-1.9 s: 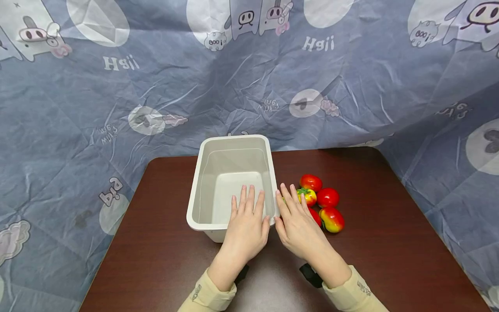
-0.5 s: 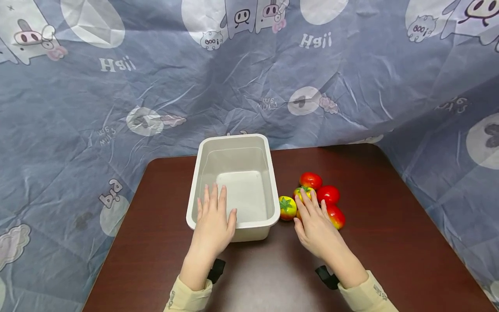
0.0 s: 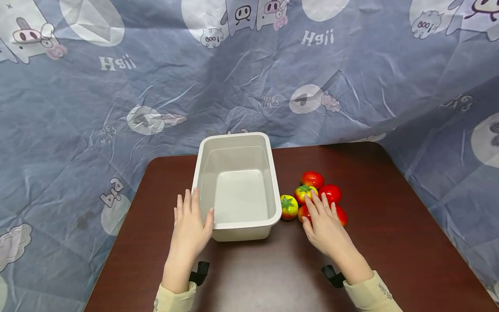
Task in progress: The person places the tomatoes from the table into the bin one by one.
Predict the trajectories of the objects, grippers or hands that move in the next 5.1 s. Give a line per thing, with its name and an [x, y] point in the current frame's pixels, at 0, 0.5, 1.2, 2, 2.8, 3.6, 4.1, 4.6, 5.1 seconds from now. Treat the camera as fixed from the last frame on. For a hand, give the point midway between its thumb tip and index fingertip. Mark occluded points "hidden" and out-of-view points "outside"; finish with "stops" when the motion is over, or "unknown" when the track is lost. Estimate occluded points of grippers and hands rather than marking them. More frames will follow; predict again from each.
red-yellow tomato: [340, 216] [340, 216] [332, 213] [332, 213] [329, 198] [294, 179] [269, 171] [254, 175] [246, 191]
left hand: [209, 199] [199, 202] stops
right hand: [310, 208] [327, 208] [339, 211] [339, 214] [339, 198] [302, 176] [277, 170] [260, 175] [256, 177]

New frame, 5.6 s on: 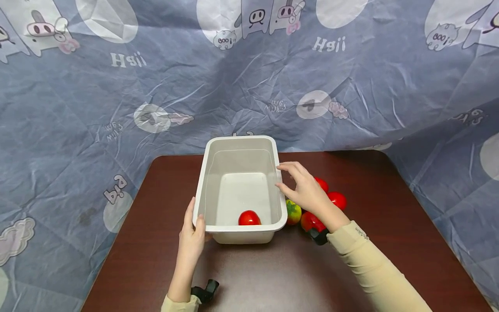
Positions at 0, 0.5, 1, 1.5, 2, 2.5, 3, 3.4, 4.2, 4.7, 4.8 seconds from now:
red-yellow tomato: [311, 223] [311, 223] [311, 223] [312, 224] [312, 224] [310, 223] [306, 202] [298, 180] [269, 169] [253, 185] [248, 191]
right hand: [283, 177] [312, 192] [316, 211] [316, 220] [314, 227] [313, 224] [311, 203] [303, 178] [276, 169] [266, 175] [267, 174]

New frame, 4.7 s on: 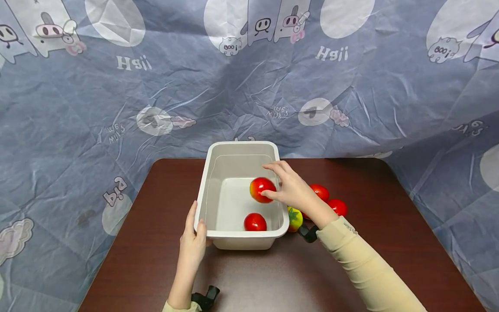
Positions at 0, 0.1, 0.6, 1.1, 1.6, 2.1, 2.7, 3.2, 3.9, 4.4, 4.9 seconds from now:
red-yellow tomato: [263, 190] [244, 180] stops
red-yellow tomato: [295, 220] [295, 220] [295, 220] [295, 220] [295, 220] [293, 218] [292, 220] [291, 225] [293, 217] [301, 193] [300, 174]
right hand: [269, 180] [270, 179] [297, 179] [302, 190] [297, 207] [292, 214] [290, 221] [290, 228] [293, 217] [303, 193] [301, 173]

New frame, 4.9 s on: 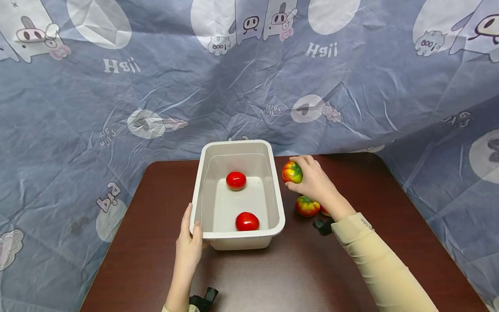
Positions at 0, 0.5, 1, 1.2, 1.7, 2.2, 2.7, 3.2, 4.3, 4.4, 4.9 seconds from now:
red-yellow tomato: [292, 172] [273, 169] [258, 175] [257, 177] [220, 215] stops
right hand: [295, 171] [275, 167] [259, 175] [258, 176] [259, 176] [273, 171] [294, 171] [305, 186] [306, 204] [305, 206] [302, 212]

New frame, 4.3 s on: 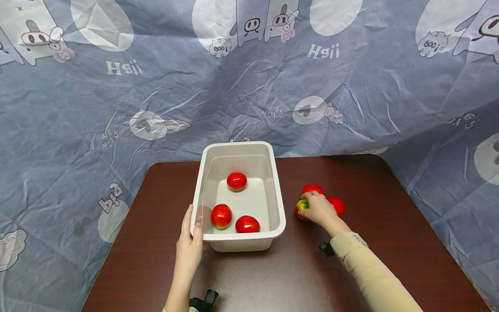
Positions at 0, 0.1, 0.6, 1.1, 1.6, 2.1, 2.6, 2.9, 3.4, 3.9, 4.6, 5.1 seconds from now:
red-yellow tomato: [304, 209] [303, 209] [302, 213] [299, 210] [295, 196] [293, 176] [292, 168] [284, 164] [264, 170] [255, 179] stops
right hand: [307, 206] [306, 208] [304, 214] [301, 211] [297, 194] [297, 174] [295, 165] [287, 162] [266, 168] [254, 179] [266, 178] [295, 174]

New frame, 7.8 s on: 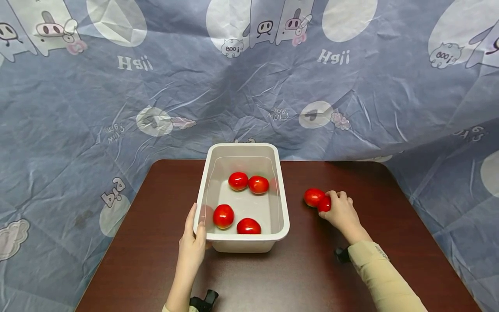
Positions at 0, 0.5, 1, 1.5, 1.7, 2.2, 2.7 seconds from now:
red tomato: [325, 205] [311, 182] [289, 172] [272, 178] [266, 182] [252, 201] [252, 201]
right hand: [330, 205] [315, 182] [293, 171] [274, 176] [268, 181] [268, 183] [288, 175]

